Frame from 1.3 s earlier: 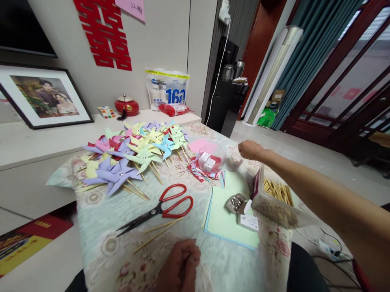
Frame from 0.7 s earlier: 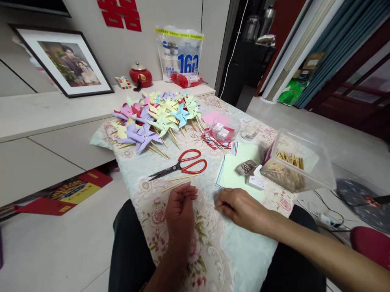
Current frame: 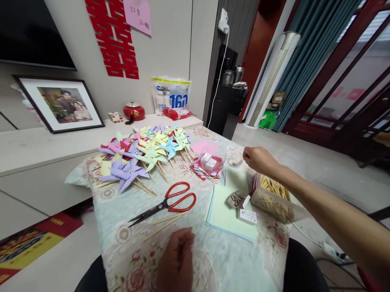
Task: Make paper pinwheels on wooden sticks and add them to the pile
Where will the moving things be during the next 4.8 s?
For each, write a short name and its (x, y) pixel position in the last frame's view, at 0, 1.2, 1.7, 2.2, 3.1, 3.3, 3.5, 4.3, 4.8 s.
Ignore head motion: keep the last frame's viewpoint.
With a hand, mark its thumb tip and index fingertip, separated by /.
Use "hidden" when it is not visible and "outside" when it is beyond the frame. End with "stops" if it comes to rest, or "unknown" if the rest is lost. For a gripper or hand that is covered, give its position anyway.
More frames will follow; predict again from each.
red-handled scissors: (165, 204) (179, 210) (207, 269) (216, 264) (216, 264) (216, 264) (216, 264) (216, 269) (205, 277)
light green paper square: (236, 178) (236, 178) (236, 178) (236, 178) (238, 179) (237, 179) (237, 179) (238, 170) (225, 179)
left hand: (192, 240)/(189, 233) (184, 252)/(194, 242) (165, 214)/(167, 215) (219, 210)/(223, 209) (212, 210)/(219, 208) (212, 210)/(219, 208) (212, 211)/(219, 208) (221, 276)/(220, 269) (199, 281)/outside
right hand: (248, 158)/(245, 161) (197, 222)/(203, 217) outside/(229, 272) (239, 173)/(238, 175) (238, 175)/(235, 169) (238, 174)/(235, 169) (235, 171)/(236, 167) (247, 163)/(247, 165) (235, 181)/(246, 187)

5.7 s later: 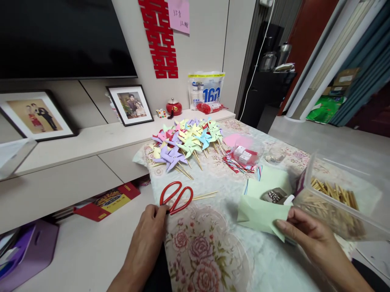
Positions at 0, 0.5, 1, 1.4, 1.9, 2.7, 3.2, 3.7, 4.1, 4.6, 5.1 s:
red-handled scissors: (166, 208) (167, 196) (168, 198) (165, 201) stops
light green paper square: (263, 216) (253, 228) (250, 221) (236, 244) (235, 241) (233, 235) (233, 232) (231, 233) (232, 234) (235, 236) (235, 235)
left hand: (161, 218)/(169, 209) (164, 201)/(165, 194) (174, 209)/(178, 202) (213, 255)/(214, 223) (225, 256)/(232, 253) (220, 243)/(222, 227) (225, 257)/(234, 244) (231, 269)/(238, 254) (230, 276)/(235, 258) (226, 274)/(233, 254) (222, 276)/(234, 254)
right hand: (277, 222)/(286, 233) (265, 234)/(274, 246) (263, 224)/(277, 238) (262, 257)/(252, 257) (254, 259)/(245, 240) (247, 236)/(242, 217) (246, 238)/(240, 223) (249, 259)/(237, 243) (249, 271)/(236, 249) (273, 252)/(258, 242) (270, 260)/(259, 259)

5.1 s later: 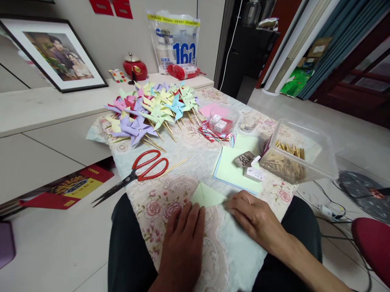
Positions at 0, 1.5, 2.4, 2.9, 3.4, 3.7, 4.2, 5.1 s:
light green paper square: (207, 196) (207, 196) (211, 199) (209, 205) (209, 219) (205, 215) (202, 209) (203, 210)
left hand: (193, 230)/(204, 211) (198, 227)/(204, 212) (194, 233)/(197, 216) (203, 209)/(203, 214) (197, 224)/(205, 218) (196, 225)/(202, 224) (194, 222)/(198, 222) (192, 243)/(203, 228)
right hand: (234, 210)/(225, 210) (236, 134)/(234, 139) (219, 203)/(218, 187) (222, 212)/(222, 184) (224, 216)/(213, 219) (218, 223)/(210, 222) (209, 208)/(210, 214) (211, 212)/(211, 215)

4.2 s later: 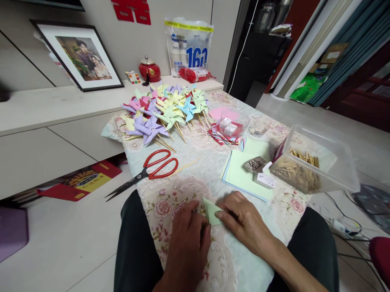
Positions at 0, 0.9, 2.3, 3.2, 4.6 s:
light green paper square: (211, 212) (213, 213) (213, 211) (219, 226) (211, 154)
left hand: (203, 225)/(207, 225) (201, 246)/(212, 231) (208, 222)/(208, 208) (211, 229)/(209, 212) (208, 159)/(207, 164)
right hand: (219, 212)/(219, 218) (220, 216)/(220, 219) (214, 212)/(224, 226) (213, 215)/(218, 219) (208, 162)/(207, 148)

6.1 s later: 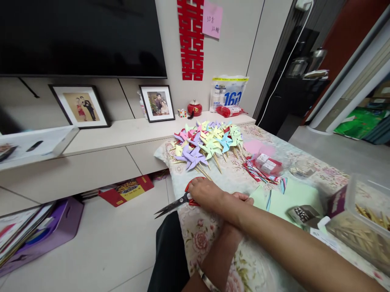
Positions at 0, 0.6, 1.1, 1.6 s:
red-handled scissors: (185, 199) (185, 198) (308, 178) (282, 208)
light green paper square: (259, 198) (257, 198) (259, 204) (267, 216)
left hand: (255, 196)/(248, 200) (255, 195)/(246, 197) (254, 197)/(252, 192) (264, 210)/(260, 196)
right hand: (197, 194)/(193, 193) (199, 202)/(198, 197) (280, 190)/(281, 188) (279, 220)/(291, 226)

